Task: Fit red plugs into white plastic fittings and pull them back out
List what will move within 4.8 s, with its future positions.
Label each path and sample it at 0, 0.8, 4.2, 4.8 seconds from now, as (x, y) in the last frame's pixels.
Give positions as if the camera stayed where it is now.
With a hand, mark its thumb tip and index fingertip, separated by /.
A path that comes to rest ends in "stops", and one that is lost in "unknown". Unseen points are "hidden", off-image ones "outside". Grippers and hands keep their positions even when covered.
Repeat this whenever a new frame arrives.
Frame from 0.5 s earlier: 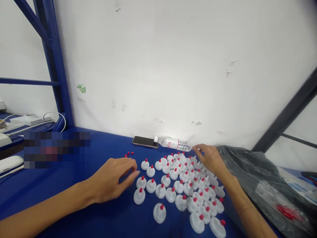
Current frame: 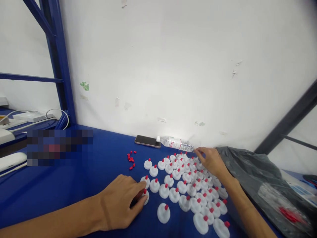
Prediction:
white plastic fitting: (145, 197) (139, 183) (145, 166) (145, 166)
white plastic fitting: (154, 171) (154, 171) (157, 161) hidden
small red plug: (145, 192) (134, 179) hidden hidden
left hand: (142, 195)/(137, 202) (134, 178)/(129, 189) (132, 159)/(135, 162) unknown
right hand: (196, 150)/(194, 153) (196, 146)/(193, 148) (160, 156)/(154, 153) unknown

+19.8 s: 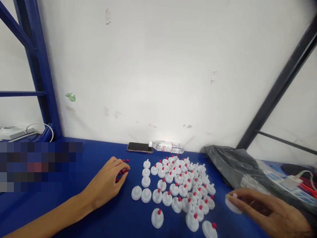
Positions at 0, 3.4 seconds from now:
white plastic fitting: (234, 203) (216, 196)
right hand: (233, 197)/(232, 200) (209, 198)/(204, 188)

